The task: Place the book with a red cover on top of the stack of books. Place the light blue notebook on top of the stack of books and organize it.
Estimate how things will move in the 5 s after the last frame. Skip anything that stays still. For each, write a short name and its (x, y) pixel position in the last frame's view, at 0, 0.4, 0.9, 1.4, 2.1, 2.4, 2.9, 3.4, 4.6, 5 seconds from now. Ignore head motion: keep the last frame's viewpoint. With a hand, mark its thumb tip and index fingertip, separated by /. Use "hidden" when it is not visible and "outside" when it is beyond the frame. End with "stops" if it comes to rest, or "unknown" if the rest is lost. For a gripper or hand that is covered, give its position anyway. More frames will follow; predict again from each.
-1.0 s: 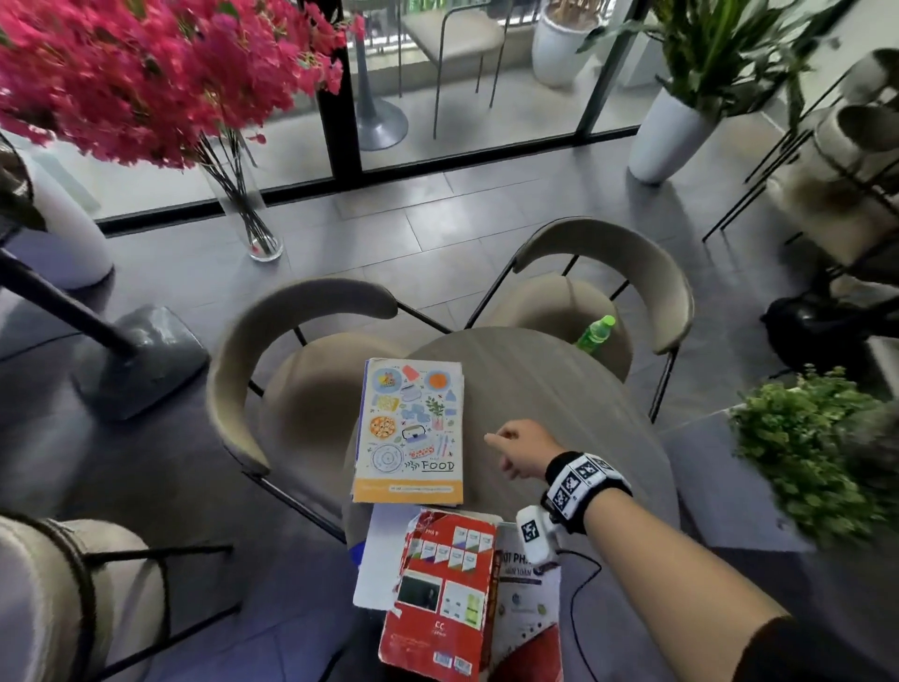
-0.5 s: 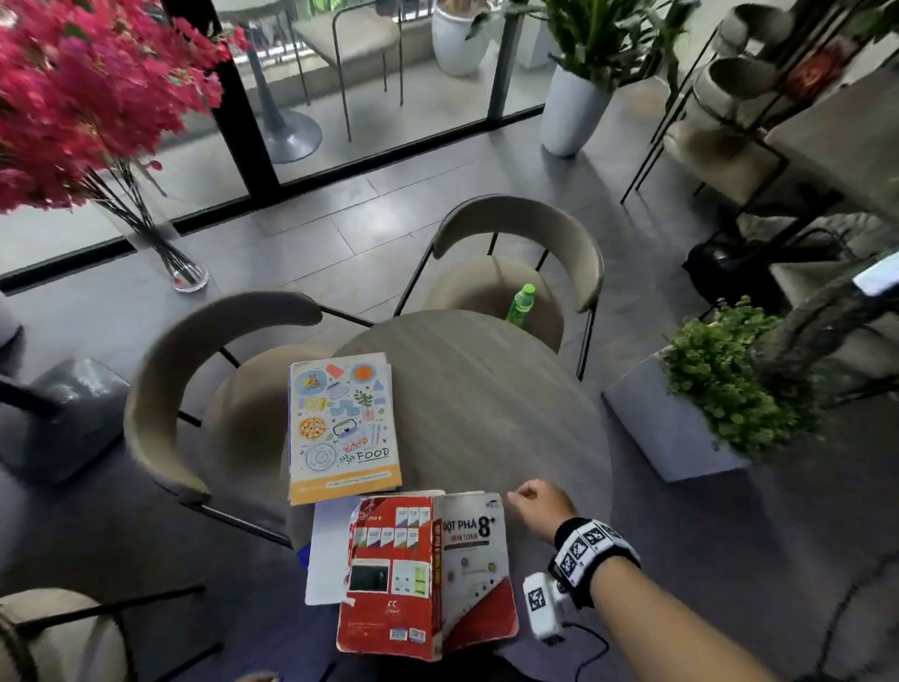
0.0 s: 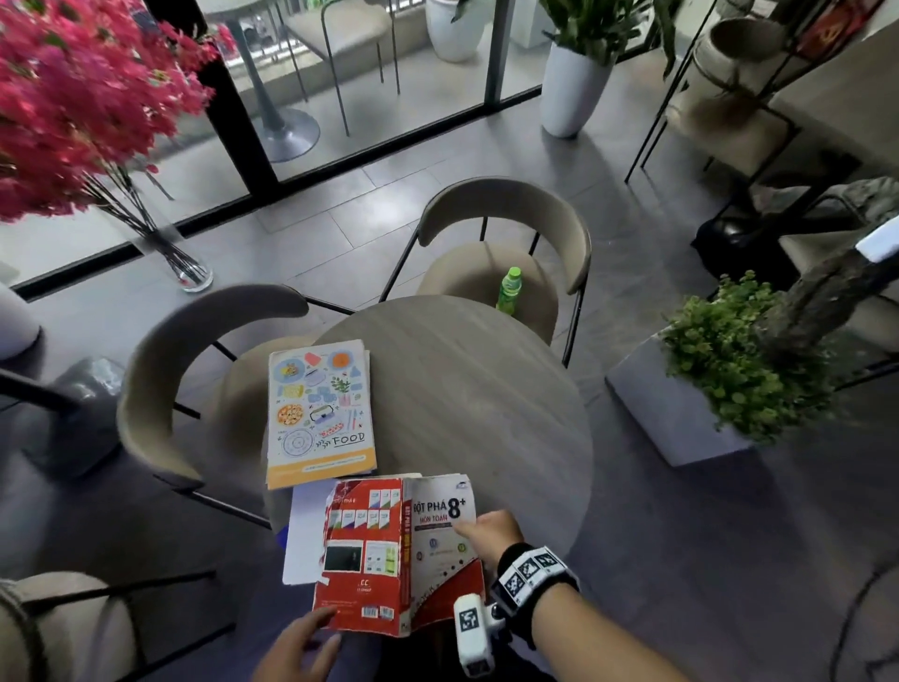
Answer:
red and white math book: (403, 553) (396, 551) (392, 544) (396, 538) (358, 490) (406, 431) (399, 397) (327, 395) stops
light blue spiral notebook: (308, 532) (308, 532) (308, 532) (308, 532) (308, 532) (308, 532) (308, 532) (308, 532) (369, 516) (372, 532)
left hand: (317, 628)/(317, 596) (387, 653)/(385, 595) (392, 613)/(378, 572) (402, 598)/(372, 557) (328, 484)/(341, 482) (372, 421)/(381, 417) (380, 432)/(366, 409) (311, 424)/(299, 411) (330, 530)/(300, 531) (333, 543)/(329, 540)
right hand: (454, 528)/(464, 549) (429, 524)/(440, 530) (444, 513)/(447, 527) (424, 517)/(426, 513) (381, 465)/(375, 453) (435, 406)/(441, 405) (416, 394)/(420, 389) (349, 397)/(345, 393) (423, 492)/(431, 503) (419, 496)/(425, 494)

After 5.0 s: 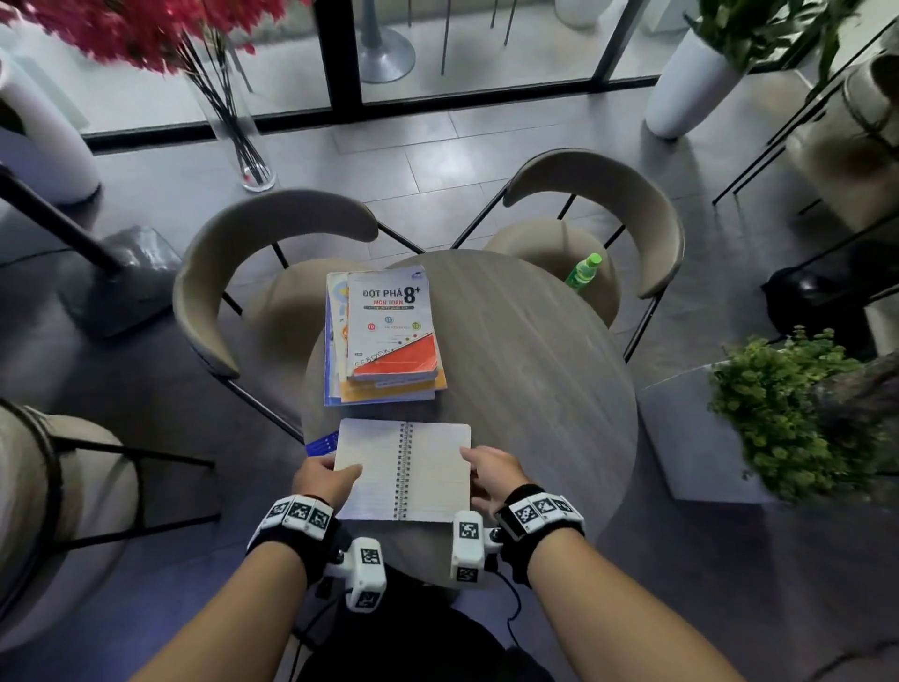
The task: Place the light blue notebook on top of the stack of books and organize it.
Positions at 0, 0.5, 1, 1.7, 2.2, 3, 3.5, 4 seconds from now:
red and white math book: (389, 323) (389, 323) (389, 323) (389, 323) (389, 323) (383, 322) (384, 326) (459, 322)
light blue spiral notebook: (403, 470) (416, 483) (402, 479) (404, 444) (410, 406) (413, 347) (406, 354) (473, 368)
stack of books with food-illustrated cover: (377, 343) (377, 343) (377, 343) (377, 343) (377, 343) (383, 350) (385, 354) (469, 325)
left hand: (360, 469)/(355, 465) (372, 481)/(363, 484) (363, 486)/(348, 484) (371, 452)/(364, 426) (421, 435)/(412, 384) (359, 334)/(327, 330) (380, 334)/(336, 334) (437, 360)/(408, 317)
right hand: (457, 450)/(461, 450) (458, 469)/(455, 470) (449, 455)/(443, 455) (439, 415)/(429, 415) (420, 397)/(411, 393) (402, 319)/(412, 318) (397, 333)/(419, 315) (464, 350)/(483, 335)

